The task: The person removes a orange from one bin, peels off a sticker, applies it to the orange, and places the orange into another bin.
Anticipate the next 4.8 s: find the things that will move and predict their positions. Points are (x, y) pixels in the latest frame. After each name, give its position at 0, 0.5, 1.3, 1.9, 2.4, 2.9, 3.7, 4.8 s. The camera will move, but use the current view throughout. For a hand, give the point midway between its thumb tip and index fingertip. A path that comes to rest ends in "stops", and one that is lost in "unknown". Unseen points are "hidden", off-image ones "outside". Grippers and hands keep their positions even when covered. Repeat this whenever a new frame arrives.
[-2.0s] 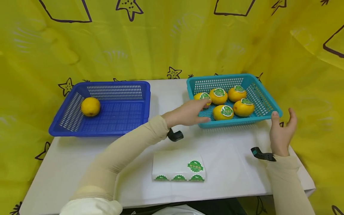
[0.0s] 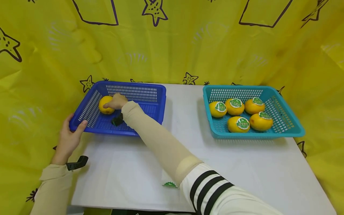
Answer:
orange: (107, 105) (106, 105) (104, 110) (100, 111) (123, 98) (184, 100) (220, 122) (194, 145)
left hand: (79, 118) (79, 118) (80, 118) (79, 118) (80, 117) (79, 118) (79, 117) (112, 123)
right hand: (110, 106) (109, 105) (105, 110) (100, 109) (125, 94) (186, 96) (224, 119) (197, 143)

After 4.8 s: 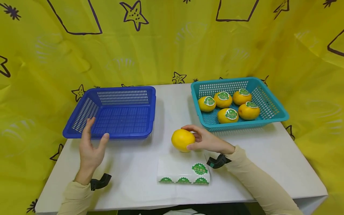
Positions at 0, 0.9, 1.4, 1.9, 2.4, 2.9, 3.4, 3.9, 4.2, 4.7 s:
orange: (183, 140) (179, 137) (179, 135) (180, 133) (183, 128) stops
white sticker sheet: (183, 169) (183, 169) (183, 169) (184, 168) (184, 168) (184, 168) (183, 164) (183, 161) stops
round green and white sticker: (199, 169) (199, 169) (199, 169) (199, 169) (200, 169) (200, 168) (198, 163) (199, 159) stops
left hand: (101, 127) (153, 148) (163, 158) (167, 164) stops
right hand: (187, 138) (182, 136) (182, 134) (183, 131) (192, 131) (204, 139) (208, 155) (204, 157) stops

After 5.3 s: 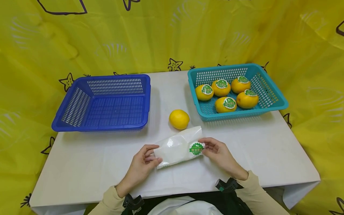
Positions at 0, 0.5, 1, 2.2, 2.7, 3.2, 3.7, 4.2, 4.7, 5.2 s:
white sticker sheet: (179, 149) (180, 152) (180, 154) stops
round green and white sticker: (196, 149) (197, 153) (199, 149) (182, 134) (181, 119) (179, 116) (179, 116) (179, 119) stops
left hand: (162, 154) (162, 153) (160, 151) (177, 138) (176, 120) (174, 114) (174, 114) (174, 117) (174, 121) (173, 122)
right hand: (203, 147) (204, 149) (207, 147) (191, 133) (189, 124) (187, 121) stops

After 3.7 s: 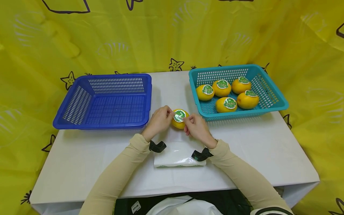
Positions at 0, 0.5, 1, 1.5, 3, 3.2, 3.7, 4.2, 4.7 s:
round green and white sticker: (180, 116) (180, 118) (180, 119) (179, 120) (180, 121) (181, 121) (183, 122) (185, 122) (188, 114)
left hand: (175, 114) (175, 117) (174, 120) (174, 121) (172, 119) (174, 120) (179, 122) (184, 123) (189, 115)
right hand: (187, 121) (188, 122) (188, 120) (187, 121) (190, 121) (190, 122) (212, 126) (264, 105) (289, 97)

